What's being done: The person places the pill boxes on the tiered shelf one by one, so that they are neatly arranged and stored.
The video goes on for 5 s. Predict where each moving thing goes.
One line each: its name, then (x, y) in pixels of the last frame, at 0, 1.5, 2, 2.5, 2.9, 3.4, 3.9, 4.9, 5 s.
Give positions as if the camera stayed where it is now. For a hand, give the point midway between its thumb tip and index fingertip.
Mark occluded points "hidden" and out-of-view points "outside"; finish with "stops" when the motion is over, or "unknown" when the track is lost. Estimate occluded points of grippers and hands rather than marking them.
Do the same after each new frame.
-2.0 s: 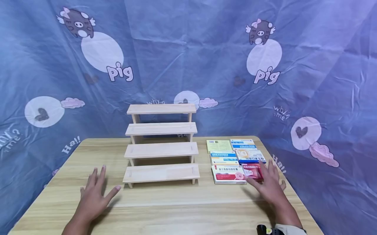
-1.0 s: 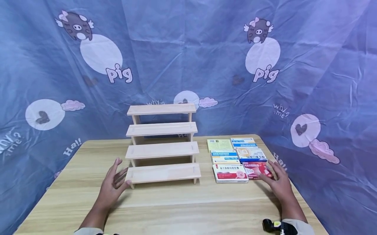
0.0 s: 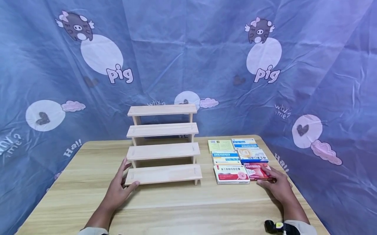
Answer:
red pill box: (259, 171) (261, 172) (262, 170) (255, 161) (247, 154) (239, 143) (231, 128) (207, 97) (204, 95)
right hand: (266, 175) (272, 176) (274, 173) (265, 166) (257, 157) (248, 146) (240, 130) (213, 99) (209, 97)

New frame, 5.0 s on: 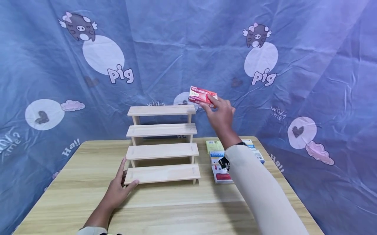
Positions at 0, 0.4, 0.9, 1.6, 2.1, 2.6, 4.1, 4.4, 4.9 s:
red pill box: (203, 97) (187, 96) (168, 93) (146, 98) (145, 106) (146, 109) stops
right hand: (208, 99) (192, 98) (174, 95) (153, 99) (152, 106) (152, 108) (168, 105) (179, 108) (199, 111)

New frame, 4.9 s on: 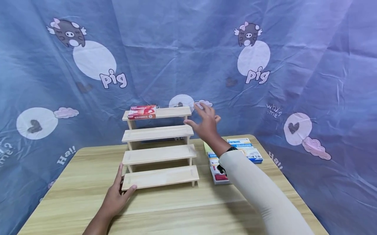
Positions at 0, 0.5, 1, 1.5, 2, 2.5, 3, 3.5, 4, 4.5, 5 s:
right hand: (194, 112) (218, 123) (242, 131) (249, 140) (253, 148) (255, 154) (256, 156) (257, 157) (257, 157) stops

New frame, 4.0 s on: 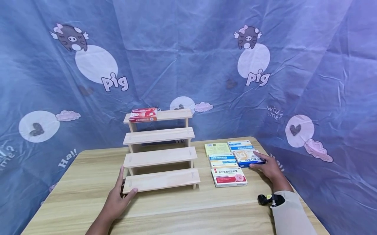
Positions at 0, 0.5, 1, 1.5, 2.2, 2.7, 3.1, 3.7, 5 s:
dark blue, white and orange pill box: (248, 157) (249, 157) (249, 155) (249, 151) (247, 143) (244, 138) (240, 136) (227, 123) (195, 108)
right hand: (258, 159) (259, 158) (259, 157) (259, 152) (257, 144) (255, 139) (251, 136) (237, 123) (202, 107)

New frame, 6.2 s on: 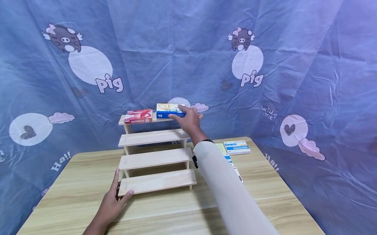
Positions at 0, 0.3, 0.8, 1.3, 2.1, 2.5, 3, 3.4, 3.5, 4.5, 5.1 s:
right hand: (177, 109) (174, 110) (173, 110) (182, 105) (207, 114) (219, 119) (232, 128) (242, 134) (244, 135) (243, 148) (244, 150)

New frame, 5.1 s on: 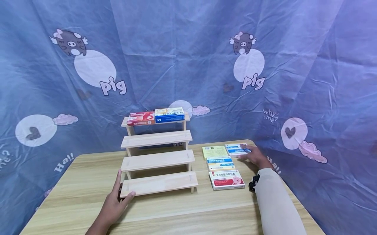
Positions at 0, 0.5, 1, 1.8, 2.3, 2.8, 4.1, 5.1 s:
white pill box with light blue stripe: (238, 150) (238, 149) (238, 150) (238, 149) (238, 148) (239, 145) (233, 135) (221, 131)
right hand: (246, 152) (245, 153) (246, 153) (246, 152) (247, 150) (248, 148) (243, 138) (231, 134)

